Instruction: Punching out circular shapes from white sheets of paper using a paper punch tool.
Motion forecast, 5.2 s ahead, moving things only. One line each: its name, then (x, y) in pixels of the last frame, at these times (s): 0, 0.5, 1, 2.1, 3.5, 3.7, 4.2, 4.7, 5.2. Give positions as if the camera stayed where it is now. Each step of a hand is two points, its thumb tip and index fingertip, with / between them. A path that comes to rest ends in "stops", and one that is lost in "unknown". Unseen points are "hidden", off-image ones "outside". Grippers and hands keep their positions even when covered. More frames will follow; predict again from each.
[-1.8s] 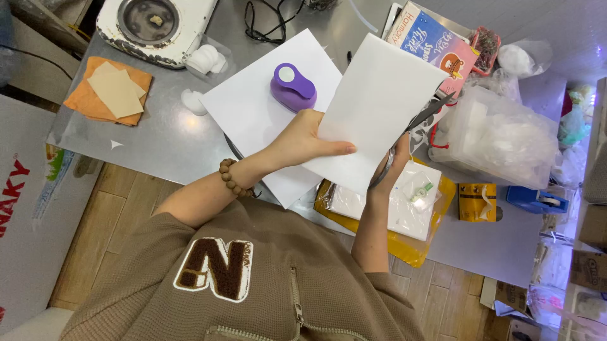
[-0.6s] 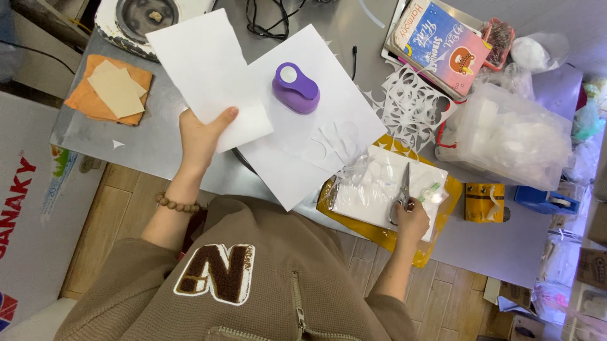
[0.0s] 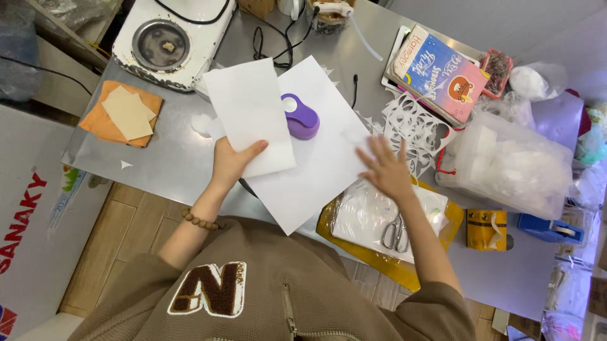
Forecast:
purple paper punch: (301, 117) (301, 117) (301, 117) (301, 117) (301, 117) (301, 117) (288, 115) (290, 116) (290, 132)
small white paper sheet: (249, 117) (265, 136) (280, 156) (330, 163) (308, 187) (308, 187) (334, 169) (322, 159) (305, 168)
left hand: (265, 142)/(261, 132) (275, 159)/(272, 152) (280, 176)/(279, 167) (313, 192)/(313, 182) (307, 145)/(318, 140) (306, 144)/(317, 141) (296, 117)/(296, 104) (298, 118)/(297, 99) (299, 148)/(296, 120)
right hand: (358, 174)/(356, 147) (337, 216)/(328, 212) (421, 137)/(437, 123) (333, 175)/(335, 159) (317, 182)/(323, 169) (322, 179)/(324, 166) (344, 172)/(348, 159) (333, 155)/(338, 141) (314, 160)/(328, 133)

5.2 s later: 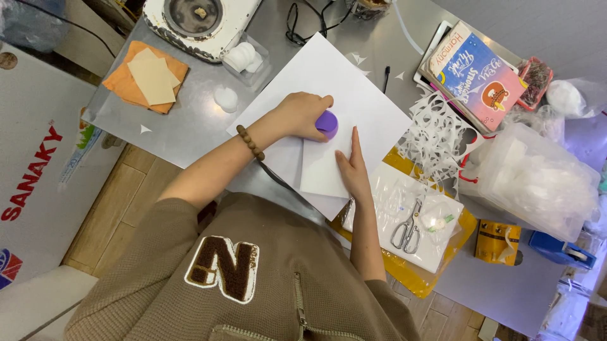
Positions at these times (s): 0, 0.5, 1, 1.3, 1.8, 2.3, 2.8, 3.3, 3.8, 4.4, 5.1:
purple paper punch: (322, 121) (326, 122) (321, 117) (332, 112) (340, 104) (335, 112) (334, 111) (328, 113) (331, 110) (333, 113) (326, 126)
small white paper sheet: (327, 159) (324, 164) (321, 161) (324, 154) (338, 145) (335, 138) (334, 136) (329, 138) (335, 131) (335, 102) (333, 116)
left hand: (325, 139)/(325, 109) (332, 139)/(318, 117) (328, 136)/(318, 117) (337, 133)/(338, 92) (344, 126)/(343, 89) (342, 128)/(335, 101) (337, 127)/(332, 103) (331, 128)/(325, 106) (337, 122)/(330, 102) (342, 126)/(333, 98) (331, 134)/(326, 114)
right hand: (338, 152)/(355, 127) (336, 155)/(352, 129) (333, 155)/(349, 129) (336, 148)/(353, 125) (350, 140)/(365, 115) (346, 127)/(364, 103) (345, 155)/(358, 132) (341, 157)/(351, 135) (352, 157)/(358, 129) (350, 136)/(363, 113) (345, 148)/(356, 124)

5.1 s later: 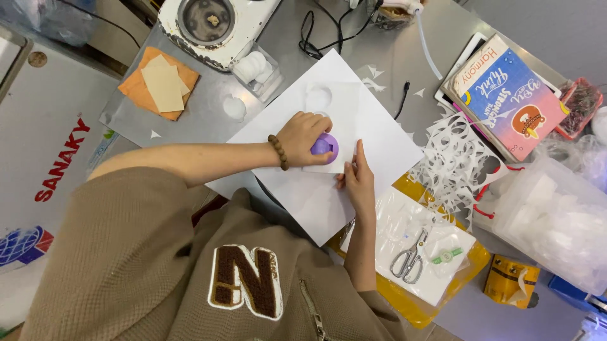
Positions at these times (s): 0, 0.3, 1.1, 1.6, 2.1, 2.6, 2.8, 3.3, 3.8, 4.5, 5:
purple paper punch: (322, 147) (328, 139) (334, 131) (336, 130) (328, 139) (328, 139) (328, 139) (328, 139) (328, 139) (337, 133) (337, 132)
small white paper sheet: (337, 128) (339, 121) (378, 119) (397, 121) (397, 136) (383, 169) (384, 177) (348, 181) (349, 180) (383, 163) (358, 160)
large white square board: (321, 146) (321, 146) (333, 126) (318, 127) (335, 126) stops
left hand: (330, 152)/(326, 130) (337, 152)/(336, 120) (347, 132)/(344, 105) (345, 141)/(346, 110) (364, 184)/(355, 156) (354, 151)/(350, 153) (340, 161)/(331, 161) (324, 165)/(322, 146) (319, 162)/(319, 152) (358, 111)/(358, 103) (363, 114)/(348, 109)
right hand: (346, 162)/(360, 138) (349, 159)/(363, 135) (365, 153)/(388, 137) (388, 151)/(414, 142) (380, 165)/(398, 157) (386, 189)/(395, 169) (398, 201)/(408, 185) (361, 197)/(363, 186) (364, 197)/(361, 186) (376, 189)/(380, 186) (351, 181)/(365, 179)

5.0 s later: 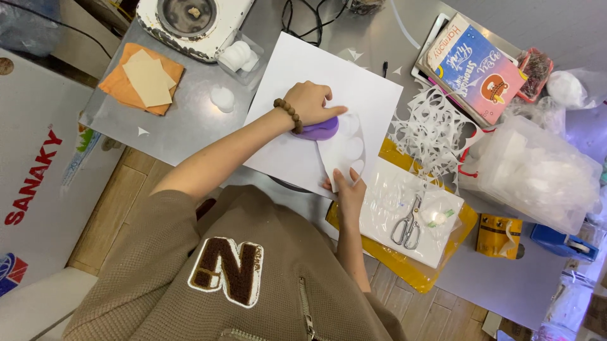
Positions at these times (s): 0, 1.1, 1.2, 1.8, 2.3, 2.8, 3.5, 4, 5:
purple paper punch: (318, 124) (318, 121) (319, 118) (328, 116) stops
small white paper sheet: (341, 152) (335, 153) (335, 151) (335, 131) (332, 130) (329, 128) (336, 130) (335, 130) (320, 97)
left hand: (341, 105)/(326, 102) (330, 126)/(314, 115) (330, 129)/(313, 118) (343, 122)/(323, 98) (335, 123)/(318, 104) (331, 115)/(322, 101) (338, 116)/(326, 98) (338, 119)/(323, 104) (340, 117)/(319, 99)
right hand: (337, 171)/(350, 170) (328, 177)/(329, 176) (328, 174)/(329, 171) (328, 149)/(342, 134) (325, 149)/(339, 133) (326, 145)/(337, 141) (346, 154)/(345, 149) (344, 157)/(346, 149) (342, 132)/(337, 126)

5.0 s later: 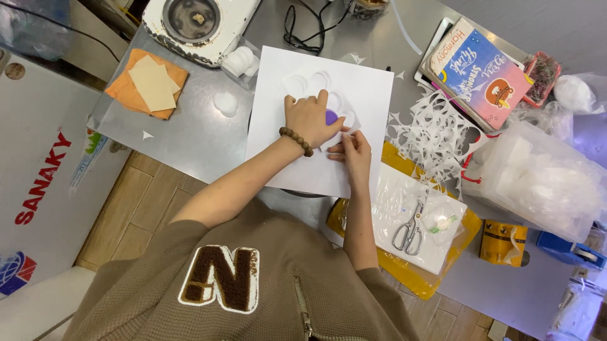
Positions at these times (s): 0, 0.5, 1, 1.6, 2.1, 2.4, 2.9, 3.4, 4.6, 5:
purple paper punch: (328, 117) (330, 115) (330, 116) (330, 117) (331, 116) (331, 117) (324, 123) (329, 121) (298, 117) (298, 119)
small white paper sheet: (322, 99) (325, 98) (326, 101) (324, 100) (320, 99) (319, 99) (315, 104) (314, 104) (361, 114) (366, 140)
left hand: (343, 121)/(322, 102) (342, 119)/(323, 99) (342, 118)/(324, 101) (341, 119)/(322, 103) (342, 120)/(322, 103) (343, 120)/(323, 106) (336, 126)/(318, 115) (342, 123)/(323, 109) (288, 99)/(291, 105) (286, 103)/(290, 105)
right hand: (345, 135)/(340, 130) (336, 137)/(342, 129) (336, 148)/(343, 133) (334, 143)/(343, 132) (335, 143)/(343, 132) (336, 142)/(343, 133) (332, 150)/(341, 141) (334, 147)/(341, 138) (349, 140)/(355, 133) (323, 116)/(316, 112)

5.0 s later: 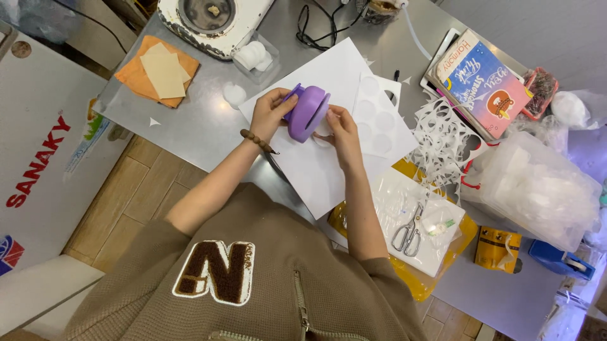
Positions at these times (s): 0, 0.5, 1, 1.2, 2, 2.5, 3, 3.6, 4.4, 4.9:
purple paper punch: (306, 113) (343, 137) (315, 122) (334, 146) (260, 117) (241, 148) (233, 158) stops
stack of white paper circles: hidden hidden hidden hidden (352, 143) (325, 118) (326, 123) (328, 128) (316, 145) (304, 114)
left hand: (295, 97)/(298, 100) (329, 144)/(335, 121) (296, 107)/(307, 115) (323, 150)/(325, 127) (246, 106)/(251, 101) (243, 144)/(234, 138) (317, 170)/(312, 127) (311, 137)/(326, 113) (305, 145)/(322, 133) (297, 116)/(302, 100)
right hand: (331, 112)/(323, 108) (361, 126)/(342, 107) (358, 137)/(344, 123) (354, 138)/(337, 122) (359, 137)/(356, 131) (318, 123)/(325, 110) (324, 140)/(332, 124) (333, 139)/(334, 119) (347, 104)/(358, 98) (316, 114)/(312, 112)

